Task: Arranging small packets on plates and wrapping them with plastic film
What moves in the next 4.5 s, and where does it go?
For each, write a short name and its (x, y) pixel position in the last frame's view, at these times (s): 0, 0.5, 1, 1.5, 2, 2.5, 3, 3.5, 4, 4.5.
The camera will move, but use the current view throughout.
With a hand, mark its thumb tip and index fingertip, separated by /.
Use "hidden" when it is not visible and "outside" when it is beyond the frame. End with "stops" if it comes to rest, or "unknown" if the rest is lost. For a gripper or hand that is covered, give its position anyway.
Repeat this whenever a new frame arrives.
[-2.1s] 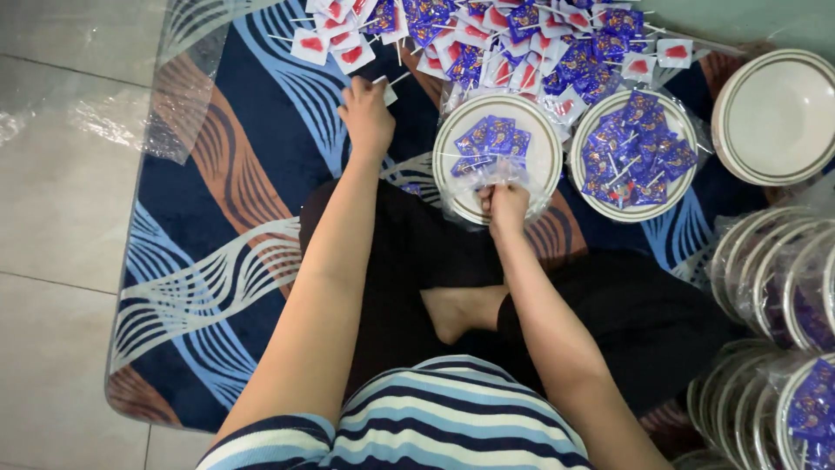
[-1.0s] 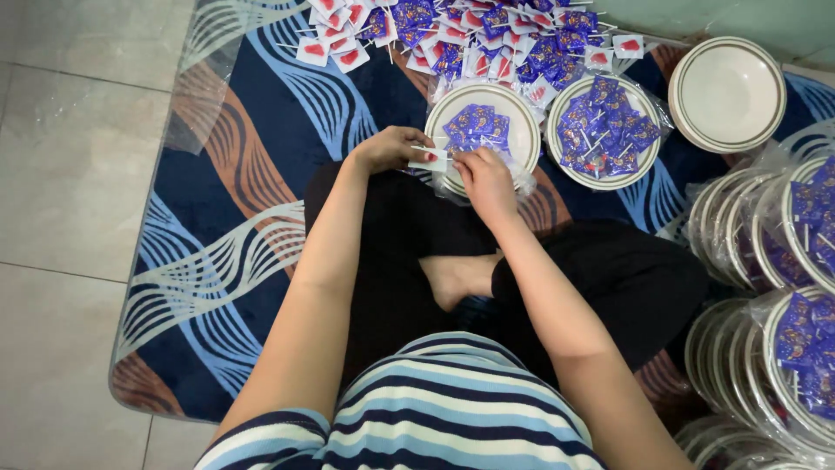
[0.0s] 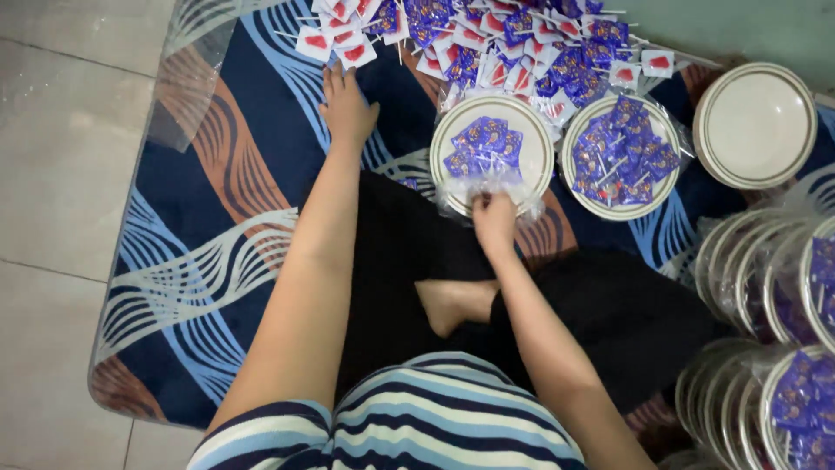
purple and white wrapped lollipop: (355, 51) (378, 72) (397, 111) (435, 173) (479, 227) (497, 178) hidden hidden hidden hidden
purple and white wrapped lollipop: (314, 43) (314, 43) (314, 43) (314, 43) (314, 43) (314, 43) (314, 43) (343, 84) (416, 154) (442, 198)
left hand: (374, 105)/(352, 68) (385, 110)/(385, 75) (397, 119)/(393, 110) (432, 174)/(429, 158) (423, 143)/(423, 133) (404, 127)/(400, 120) (372, 110)/(333, 45) (363, 98)/(363, 95) (423, 160)/(423, 136) (447, 201)/(455, 171)
right hand: (477, 196)/(479, 202) (469, 213)/(474, 201) (503, 224)/(501, 218) (456, 196)/(459, 190) (497, 257)/(490, 255) (503, 195)/(499, 195) (522, 213)/(509, 218) (520, 209)/(512, 214) (519, 213)/(510, 216) (472, 226)/(469, 225)

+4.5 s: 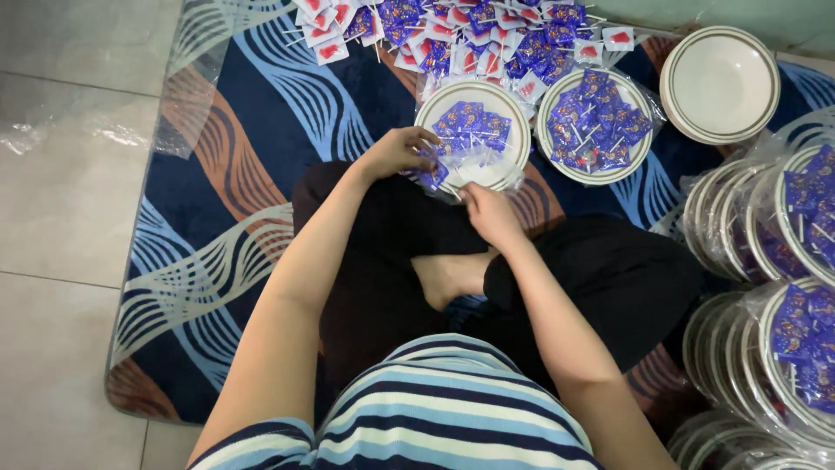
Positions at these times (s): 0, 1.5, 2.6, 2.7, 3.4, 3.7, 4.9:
purple and white wrapped lollipop: hidden hidden (494, 171) (494, 177) (472, 171) (469, 168) hidden
left hand: (434, 169)/(439, 141) (480, 26)/(484, 18) (450, 166)/(446, 163) (450, 160)/(449, 154) (432, 101)/(430, 93) (456, 56)/(450, 45) (448, 153)/(447, 144)
right hand: (460, 194)/(459, 194) (487, 169)/(489, 184) (486, 177)/(486, 167) (493, 180)/(498, 184) (474, 189)/(474, 181) (470, 183)/(473, 169) (489, 178)/(495, 173)

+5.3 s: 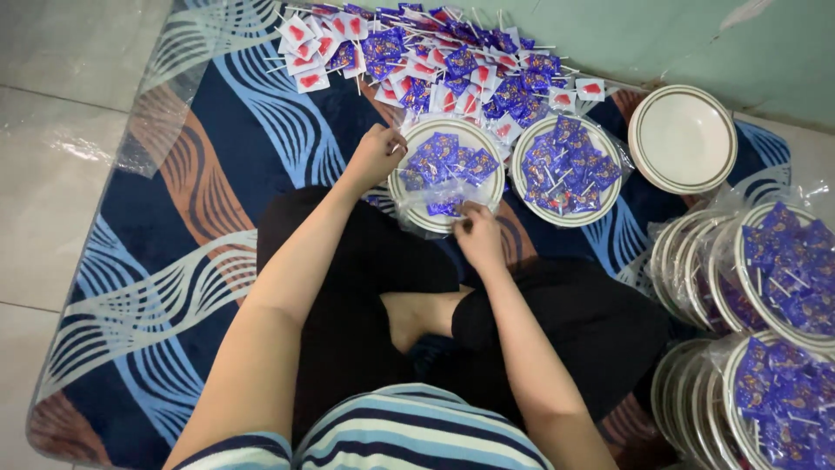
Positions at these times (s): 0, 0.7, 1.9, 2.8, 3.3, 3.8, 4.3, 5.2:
purple and white wrapped lollipop: hidden hidden (460, 227) (444, 207) (444, 207) (444, 207) hidden hidden
purple and white wrapped lollipop: hidden hidden hidden hidden hidden (435, 147) (438, 195) (438, 209)
left hand: (406, 151)/(405, 144) (440, 81)/(436, 85) (408, 169)/(411, 164) (424, 96)/(430, 82) (439, 72)/(441, 68) (434, 154)/(434, 138) (436, 195)/(433, 178) (427, 204)/(427, 192)
right hand: (456, 223)/(457, 208) (450, 216)/(454, 201) (464, 231)/(466, 218) (495, 195)/(488, 192) (503, 186)/(494, 185) (501, 185)/(509, 165) (463, 207)/(471, 184) (467, 215)/(475, 215)

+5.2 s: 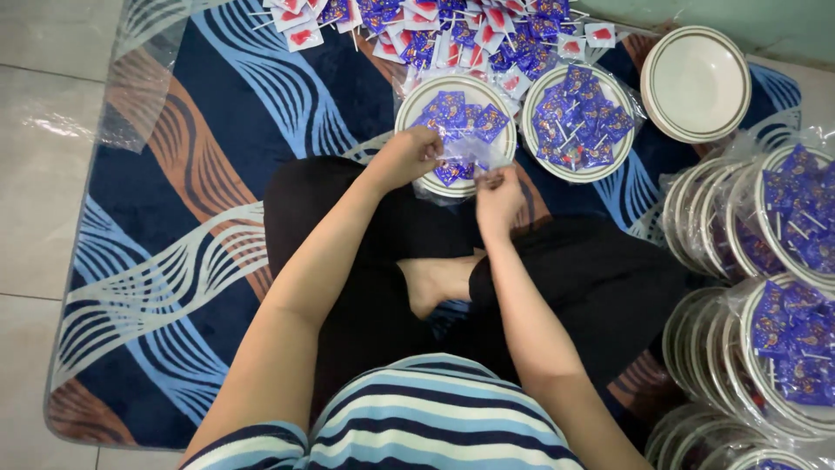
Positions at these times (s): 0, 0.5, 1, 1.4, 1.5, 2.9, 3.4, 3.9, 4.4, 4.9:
purple and white wrapped lollipop: hidden hidden hidden hidden hidden (374, 75) (382, 78) (429, 97) (479, 175) (480, 170)
left hand: (439, 165)/(439, 152) (418, 104)/(417, 97) (398, 21)/outside (402, 20)/outside (402, 26)/(413, 21) (366, 112)/(371, 110) (377, 110)/(381, 109) (398, 117)/(405, 117) (449, 173)/(446, 175) (452, 176)/(453, 172)
right hand: (480, 175)/(488, 175) (486, 161)/(487, 160) (512, 36)/(522, 29) (515, 48)/(511, 48) (527, 53)/(520, 53) (485, 216)/(481, 207) (467, 177)/(467, 170) (517, 166)/(516, 158) (586, 162)/(586, 155) (571, 164)/(571, 158)

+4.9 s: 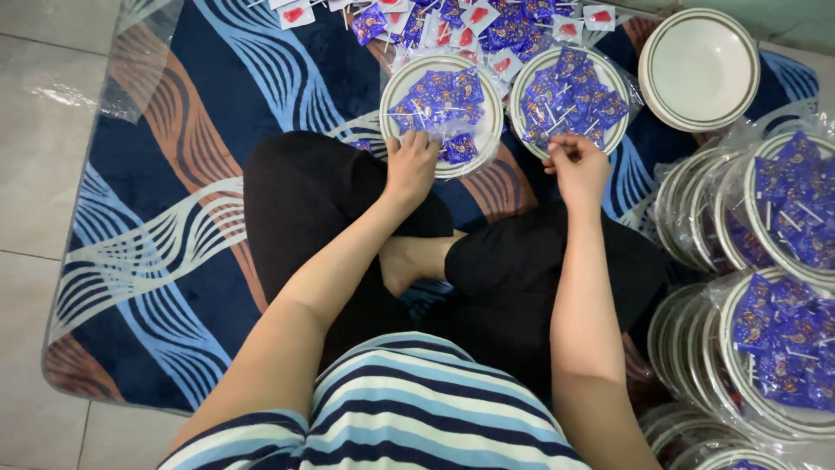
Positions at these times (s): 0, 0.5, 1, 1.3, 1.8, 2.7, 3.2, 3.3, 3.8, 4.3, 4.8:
purple and white wrapped lollipop: hidden hidden hidden hidden (464, 32) (473, 140) (439, 158) (433, 154) (432, 153) hidden hidden
purple and white wrapped lollipop: hidden hidden hidden hidden hidden (336, 26) (353, 60) (352, 59) (353, 61) (427, 142) (462, 164)
left hand: (432, 154)/(434, 151) (439, 145)/(439, 144) (422, 93)/(419, 88) (376, 38)/(374, 31) (351, 7)/(360, 3) (337, 59)/(340, 65) (357, 102)/(354, 97) (356, 100)/(353, 96) (358, 108)/(355, 99) (391, 133)/(397, 129) (369, 101)/(374, 93)
right hand: (552, 145)/(553, 139) (543, 142)/(542, 136) (534, 124)/(534, 119) (493, 56)/(488, 47) (470, 23)/(468, 21) (494, 167)/(498, 159) (444, 180)/(446, 171) (438, 174)/(438, 165) (425, 153)/(429, 146) (447, 132)/(460, 111) (461, 171)/(464, 156)

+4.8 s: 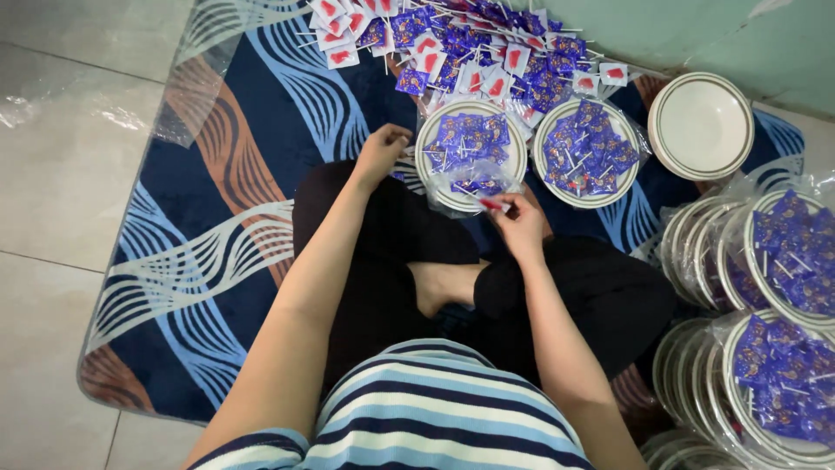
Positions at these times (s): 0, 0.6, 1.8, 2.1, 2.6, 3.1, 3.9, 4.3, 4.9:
purple and white wrapped lollipop: (492, 204) (471, 185) hidden hidden hidden hidden hidden hidden hidden
purple and white wrapped lollipop: (412, 81) (412, 81) (427, 84) (460, 138) (496, 202) (472, 186) hidden hidden hidden
purple and white wrapped lollipop: hidden hidden hidden (389, 90) (389, 90) (389, 90) (395, 115) (456, 164) (490, 198)
left hand: (407, 141)/(412, 134) (398, 125)/(399, 120) (423, 93)/(423, 77) (449, 142)/(454, 129) (383, 134)/(382, 125) (366, 120)/(371, 84) (390, 120)/(389, 111) (447, 161)/(448, 151) (394, 177)/(397, 164)
right hand: (491, 210)/(494, 196) (443, 209)/(449, 189) (506, 182)/(501, 181) (485, 159)/(498, 135) (506, 199)/(507, 191) (469, 191)/(467, 182) (448, 205)/(454, 180) (481, 175)/(480, 152) (503, 209)/(503, 206)

